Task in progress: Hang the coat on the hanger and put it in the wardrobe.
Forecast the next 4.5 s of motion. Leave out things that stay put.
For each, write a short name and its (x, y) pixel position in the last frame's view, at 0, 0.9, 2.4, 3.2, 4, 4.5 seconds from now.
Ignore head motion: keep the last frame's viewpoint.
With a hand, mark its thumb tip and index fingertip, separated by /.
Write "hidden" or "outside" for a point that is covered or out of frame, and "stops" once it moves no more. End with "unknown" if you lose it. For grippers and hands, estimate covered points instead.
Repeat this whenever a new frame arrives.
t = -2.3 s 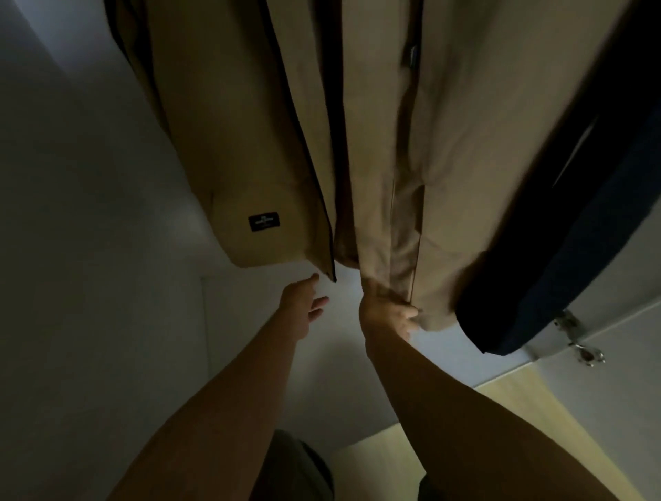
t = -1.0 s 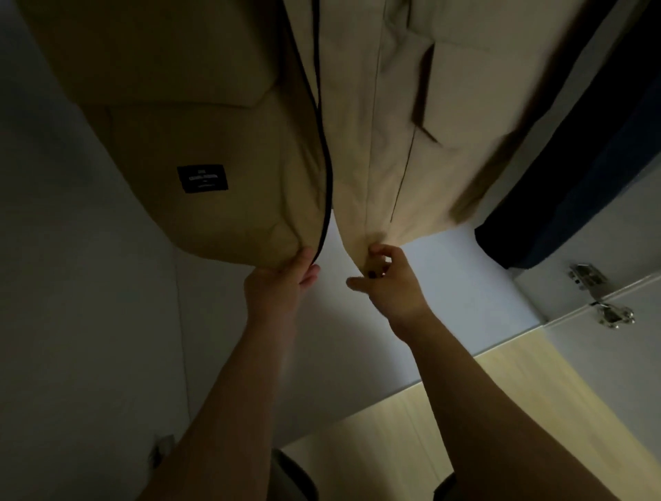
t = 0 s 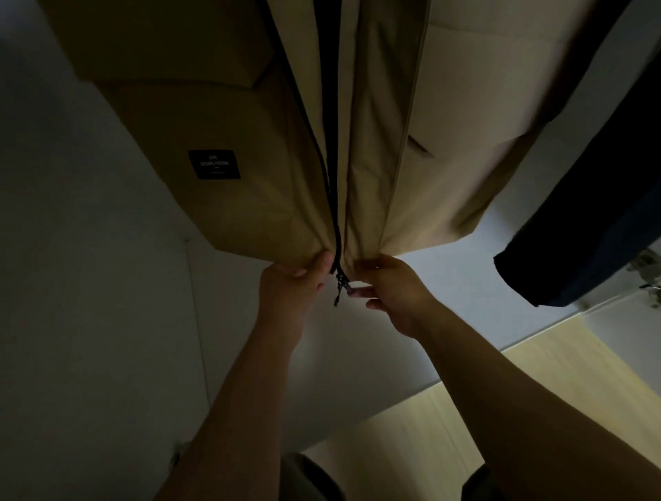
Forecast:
tan and black jacket: (330, 72) (323, 67) (316, 77) (323, 84) (315, 101) (309, 101)
left hand: (330, 254)/(329, 264) (326, 249)/(322, 257) (308, 246)/(298, 247) (310, 248)/(306, 250) (306, 256)/(307, 268) (306, 249)/(305, 257)
right hand: (352, 264)/(352, 263) (339, 292)/(337, 287) (318, 272)/(317, 273) (317, 261)/(318, 258) (323, 260)/(319, 259) (321, 259)/(325, 266)

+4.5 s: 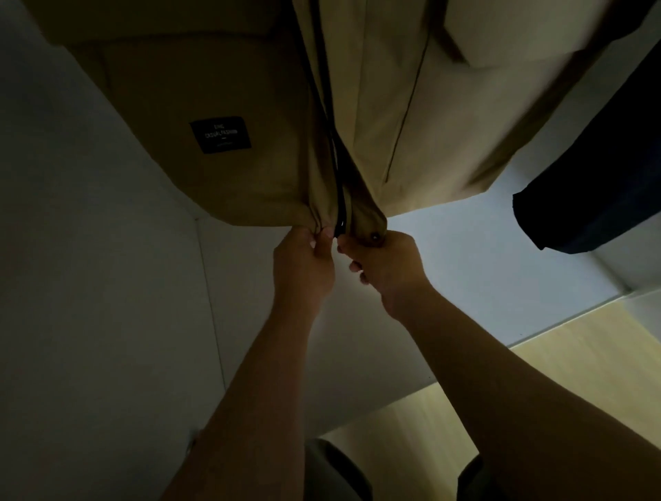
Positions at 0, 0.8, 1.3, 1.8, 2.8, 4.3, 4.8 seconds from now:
tan and black jacket: (330, 52) (342, 64) (348, 61) (332, 58) (341, 69) outside outside
left hand: (325, 227)/(323, 236) (332, 223)/(339, 230) (333, 226)/(340, 239) (325, 222)/(335, 224) (331, 224)/(323, 222) (358, 136)/(359, 155) outside/(355, 47)
right hand: (342, 238)/(346, 246) (349, 232)/(348, 221) (350, 231)/(347, 255) (342, 227)/(346, 242) (350, 141)/(343, 186) outside outside

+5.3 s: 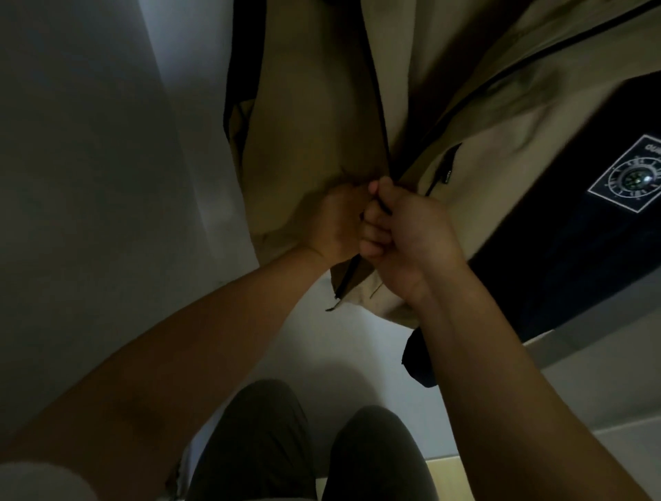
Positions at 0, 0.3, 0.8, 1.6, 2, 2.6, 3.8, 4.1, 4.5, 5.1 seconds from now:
tan and black jacket: (418, 170) (425, 173) (426, 178) (439, 140) (461, 123) (465, 122) (469, 63) (477, 55) (467, 55) (463, 62)
left hand: (383, 233)/(377, 238) (380, 207)/(374, 209) (387, 166)/(383, 175) (428, 79)/(406, 84) outside outside outside outside outside outside
right hand: (380, 181)/(369, 192) (402, 139)/(389, 151) (434, 77)/(415, 86) outside outside outside outside outside outside outside

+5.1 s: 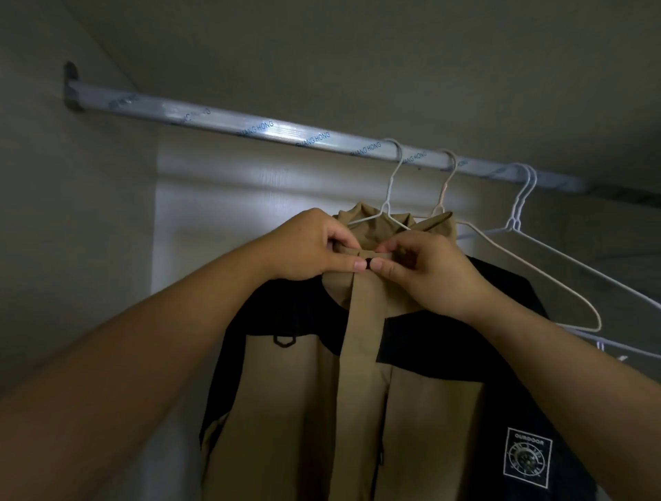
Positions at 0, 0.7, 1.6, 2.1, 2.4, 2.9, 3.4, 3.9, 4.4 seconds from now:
tan and black jacket: (364, 405) (363, 403) (363, 412) (356, 415) (356, 428) (362, 439) (368, 450) (351, 449) (344, 445)
left hand: (365, 263)/(364, 259) (373, 258)/(371, 259) (329, 490)/(329, 490) outside outside outside outside outside outside
right hand: (373, 262)/(373, 256) (374, 252)/(375, 263) (337, 487)/outside outside outside outside outside outside outside

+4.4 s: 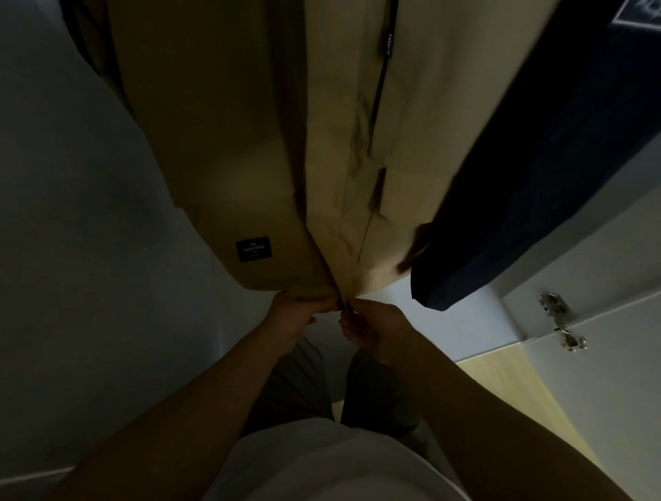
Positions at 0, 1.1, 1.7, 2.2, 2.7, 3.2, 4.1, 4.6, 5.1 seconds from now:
tan and black jacket: (351, 88) (348, 75) (350, 64) (354, 70) (359, 40) outside outside outside outside
left hand: (336, 297)/(327, 284) (344, 286)/(336, 276) (328, 273)/(328, 277) (327, 276)/(329, 289) (317, 228)/(324, 237) outside outside outside outside
right hand: (346, 302)/(343, 308) (336, 288)/(333, 292) (339, 281)/(340, 285) (340, 286)/(340, 292) (352, 238)/(344, 239) outside unknown

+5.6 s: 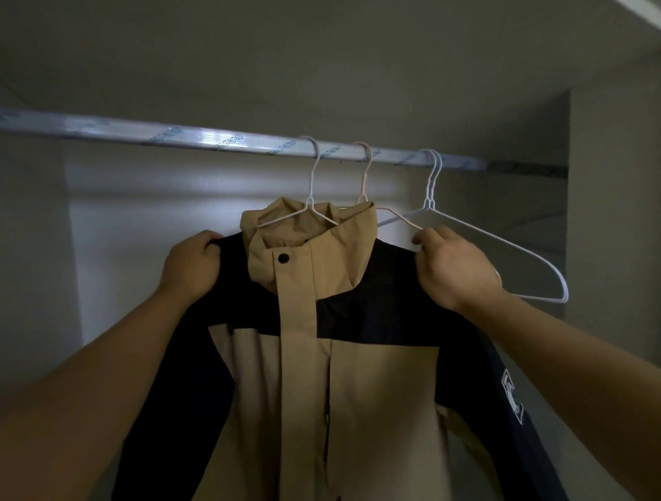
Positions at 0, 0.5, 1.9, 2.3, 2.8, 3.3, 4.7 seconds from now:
tan and black jacket: (308, 393) (303, 380) (319, 359) (322, 363) (313, 384) (307, 383) (285, 405)
white wire hanger: (310, 214) (310, 214) (310, 214) (310, 214) (310, 214) (310, 214) (283, 195)
left hand: (213, 245)/(228, 240) (229, 234)/(224, 258) (242, 200)/(250, 197) (250, 202)/(256, 199) (205, 233)/(205, 268) (200, 231)/(181, 265) (294, 194)/(290, 175)
right hand: (414, 245)/(412, 239) (378, 230)/(386, 247) (401, 201)/(401, 199) (391, 184)/(395, 179) (399, 243)/(416, 257) (396, 233)/(411, 253) (262, 302)/(247, 280)

